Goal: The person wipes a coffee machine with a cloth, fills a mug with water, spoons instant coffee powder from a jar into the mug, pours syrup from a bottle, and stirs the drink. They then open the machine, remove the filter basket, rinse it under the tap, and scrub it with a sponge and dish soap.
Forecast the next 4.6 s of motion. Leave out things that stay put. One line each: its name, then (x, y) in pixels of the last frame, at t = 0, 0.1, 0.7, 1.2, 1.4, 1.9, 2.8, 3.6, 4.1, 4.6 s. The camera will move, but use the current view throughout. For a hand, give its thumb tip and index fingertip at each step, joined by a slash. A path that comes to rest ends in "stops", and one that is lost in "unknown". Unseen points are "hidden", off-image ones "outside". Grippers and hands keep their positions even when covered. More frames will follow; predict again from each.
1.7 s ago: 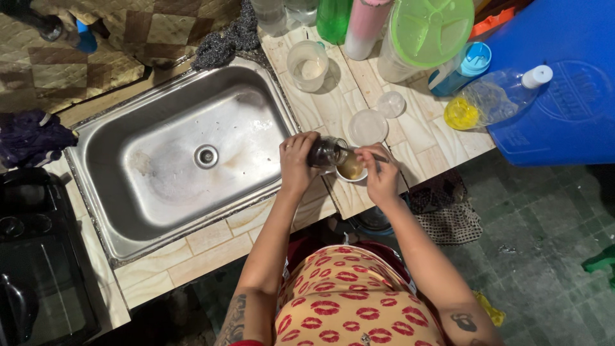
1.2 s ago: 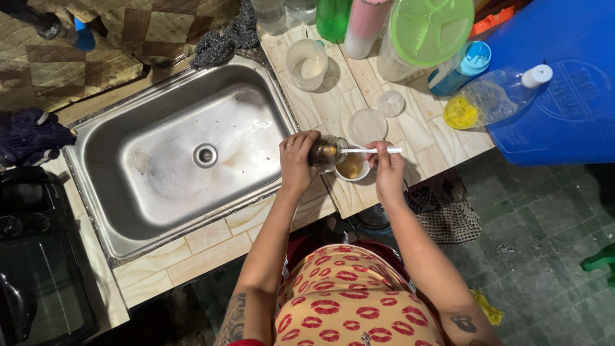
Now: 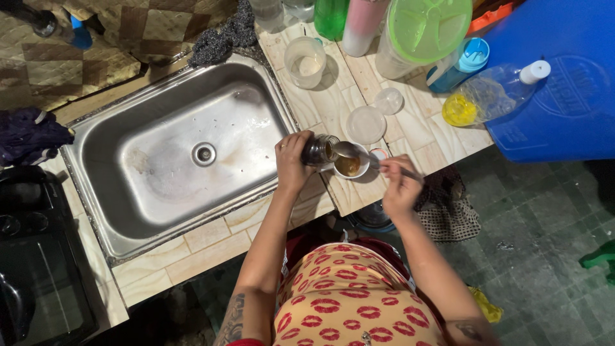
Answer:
metal spoon: (377, 161) (370, 159) (354, 154) (387, 158) (389, 163) (360, 156) (368, 153) (389, 164) (351, 156) (353, 153)
right hand: (393, 162)/(382, 163) (381, 160)/(372, 160) (377, 146)/(365, 151) (416, 154)/(401, 157) (416, 162)/(401, 165) (381, 154)/(369, 155) (392, 147)/(380, 151) (410, 171)/(398, 168) (367, 155)/(358, 155) (377, 149)/(364, 152)

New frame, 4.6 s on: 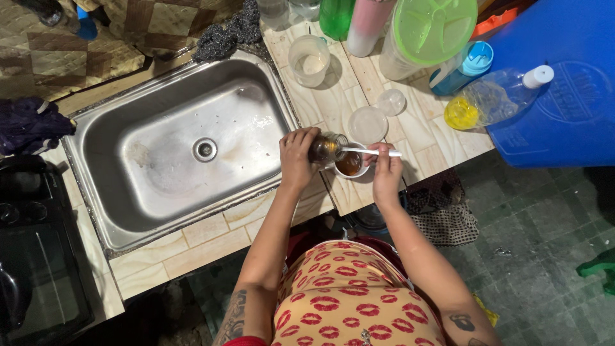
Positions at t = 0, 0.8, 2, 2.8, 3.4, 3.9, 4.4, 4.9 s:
metal spoon: (359, 150) (399, 169) (369, 151) (382, 161) (352, 154) (373, 155) (394, 166) (352, 149)
right hand: (384, 146)/(371, 149) (425, 173)/(409, 171) (393, 146)/(379, 150) (404, 177)/(394, 172) (367, 151)/(357, 153) (400, 152)/(385, 155) (416, 170)/(401, 169) (372, 148)/(360, 150)

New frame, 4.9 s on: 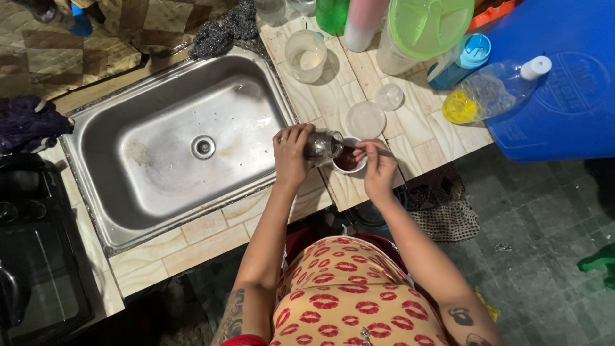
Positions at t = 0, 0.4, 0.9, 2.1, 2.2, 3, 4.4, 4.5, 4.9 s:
small glass jar: (322, 145) (322, 148) (317, 144) (320, 146) (321, 147) (312, 144) stops
metal spoon: (350, 145) (344, 147) (368, 150) (345, 148) (343, 149) (386, 155) (364, 150) (371, 150) (389, 161)
left hand: (314, 162)/(312, 126) (311, 158)/(311, 127) (306, 160)/(306, 126) (312, 158)/(310, 127) (312, 159)/(310, 127) (308, 157)/(301, 126) stops
right hand: (369, 144)/(358, 147) (364, 141)/(351, 146) (394, 147)/(380, 149) (360, 145)/(350, 148) (364, 143)/(351, 148) (414, 157)/(397, 158) (392, 145)/(376, 148) (403, 147)/(388, 149) (412, 167)/(397, 165)

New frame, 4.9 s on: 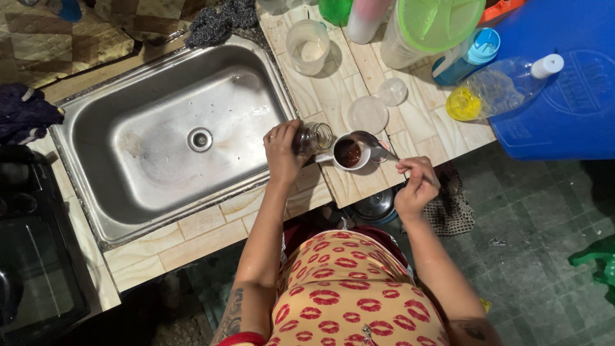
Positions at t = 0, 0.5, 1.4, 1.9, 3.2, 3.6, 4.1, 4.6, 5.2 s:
small glass jar: (312, 138) (306, 130) (325, 109) (323, 109) (352, 116) stops
metal spoon: (394, 158) (382, 138) (382, 108) (378, 132) hidden hidden hidden (464, 143) hidden
plastic bottle of dark syrup: hidden hidden hidden hidden outside outside hidden (500, 43) (415, 93)
red bottle cap: hidden hidden hidden hidden outside outside hidden outside (436, 54)
left hand: (311, 152)/(300, 122) (318, 145)/(300, 114) (340, 122)/(319, 96) (335, 124)/(313, 94) outside outside unknown
right hand: (417, 164)/(402, 162) (420, 142)/(402, 143) (395, 125)/(391, 116) (388, 143)/(387, 134) outside outside unknown

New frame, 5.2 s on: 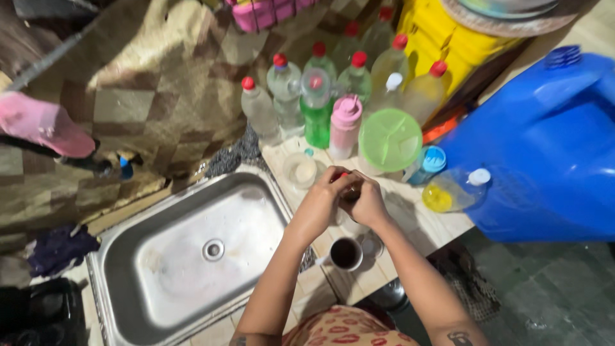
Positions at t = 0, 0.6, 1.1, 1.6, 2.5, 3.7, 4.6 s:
plastic bottle of dark syrup: (350, 196) (340, 207) (362, 206) (366, 208) (372, 208) (342, 205) (345, 225)
red bottle cap: (344, 176) (305, 182) (298, 191) (292, 198) (295, 198) (325, 189) (333, 193)
left hand: (341, 197)/(358, 178) (312, 175)/(306, 183) (293, 193)/(292, 196) (299, 198)/(296, 197) (303, 198)/(299, 194) (332, 194)/(326, 186) (345, 199)/(331, 153)
right hand: (337, 198)/(342, 178) (326, 213)/(328, 202) (333, 212)/(338, 203) (337, 215)/(340, 207) (339, 216)/(347, 208) (331, 207)/(337, 189) (328, 212)/(336, 194)

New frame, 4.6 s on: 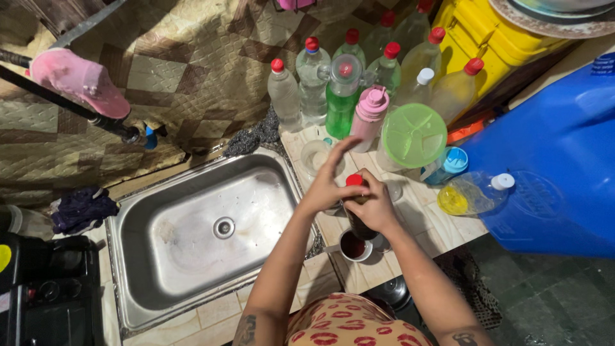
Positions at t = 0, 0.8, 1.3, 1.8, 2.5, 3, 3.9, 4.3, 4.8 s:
small glass jar: (337, 196) (337, 196) (337, 196) (337, 196) (337, 196) (337, 196) (337, 196) (328, 189) (324, 190)
metal spoon: hidden hidden (392, 200) (392, 200) (392, 200) (392, 200) (382, 208) (381, 211) (361, 187)
plastic bottle of dark syrup: (361, 215) (369, 232) (405, 62) outside outside hidden hidden hidden hidden
red bottle cap: (355, 181) (399, 114) (442, 49) outside outside hidden hidden hidden hidden
left hand: (366, 189)/(356, 140) (388, 231)/(392, 222) (405, 88)/(401, 37) outside outside (378, 39)/outside (326, 227)/(316, 206) (342, 200)/(318, 173) (339, 199)/(321, 178)
right hand: (345, 201)/(355, 184) (361, 227)/(359, 223) (408, 65)/(410, 48) outside outside outside (384, 220)/(390, 212) (382, 220)/(389, 219) (376, 189)/(372, 188)

